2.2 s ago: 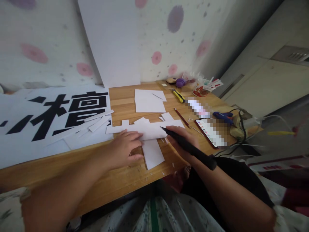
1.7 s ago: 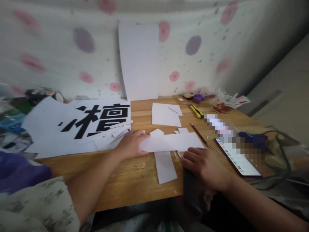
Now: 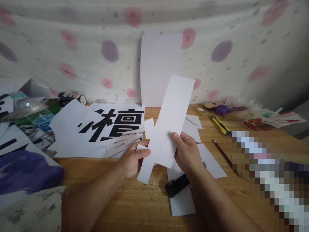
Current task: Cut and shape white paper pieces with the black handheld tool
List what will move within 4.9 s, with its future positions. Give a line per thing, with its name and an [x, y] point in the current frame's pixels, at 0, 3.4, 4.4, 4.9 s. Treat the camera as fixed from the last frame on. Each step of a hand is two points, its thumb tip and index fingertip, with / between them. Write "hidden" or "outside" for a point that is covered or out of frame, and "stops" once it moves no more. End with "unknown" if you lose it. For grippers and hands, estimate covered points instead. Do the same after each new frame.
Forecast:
long notched white paper piece: [168, 126] [148, 125] [166, 143] [168, 142]
left hand: [154, 151]/[157, 147] [157, 151]/[155, 144] [162, 164]/[164, 154] [161, 164]/[162, 157]
right hand: [172, 133]/[166, 133] [163, 190]/[165, 190] [170, 153]/[167, 146] [170, 151]/[169, 146]

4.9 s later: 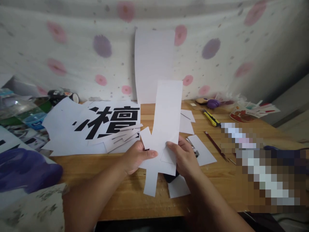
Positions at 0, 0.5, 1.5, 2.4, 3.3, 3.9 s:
long notched white paper piece: [165, 133] [195, 123] [189, 137] [186, 136] [180, 136] [183, 133]
left hand: [159, 152]/[159, 148] [149, 139]/[156, 139] [152, 141]/[151, 142] [147, 135]/[145, 144] [147, 135]/[151, 134] [144, 133]/[143, 133]
right hand: [167, 141]/[165, 137] [183, 134]/[186, 131] [170, 143]/[175, 132] [166, 147]/[166, 143] [169, 141]/[170, 140] [177, 136]/[176, 138]

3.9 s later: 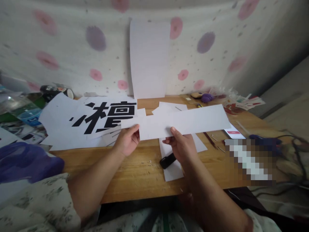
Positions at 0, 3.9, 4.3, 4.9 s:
black utility knife: [168, 160] [208, 181] [210, 183] [249, 178]
long notched white paper piece: [178, 123] hidden [172, 148] [178, 146]
right hand: [172, 127]/[172, 128] [209, 162]/[201, 156] [206, 162]/[201, 155] [208, 158]/[207, 154]

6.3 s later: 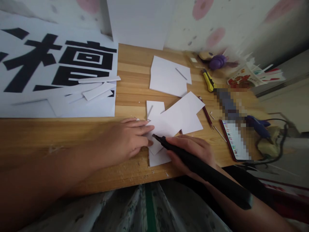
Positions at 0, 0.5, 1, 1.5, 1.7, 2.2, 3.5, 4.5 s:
black utility knife: [205, 171] [210, 184] [216, 203] [242, 186] [245, 169] [207, 146] [202, 140] [211, 161]
long notched white paper piece: [171, 120] [172, 122] [172, 123] [174, 128] [177, 146] [168, 149] [168, 149] [172, 148]
left hand: [140, 142]/[150, 145] [138, 140]/[150, 144] [139, 140]/[149, 144] [139, 140]/[148, 146] [138, 145]/[149, 151] [137, 134]/[146, 138] [136, 131]/[148, 141] [127, 129]/[150, 140]
right hand: [169, 150]/[166, 143] [174, 159]/[170, 151] [180, 169]/[176, 162] [198, 164]/[196, 152] [200, 159]/[194, 145] [175, 149]/[169, 140] [171, 144]/[161, 140] [177, 151]/[173, 146]

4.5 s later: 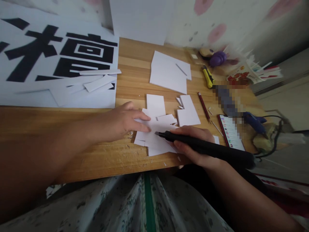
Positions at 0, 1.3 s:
black utility knife: [207, 148] [214, 152]
long notched white paper piece: [170, 139] [162, 122]
left hand: [127, 120]/[150, 132] [128, 113]/[142, 122]
right hand: [175, 141]/[171, 135] [192, 135]/[186, 122]

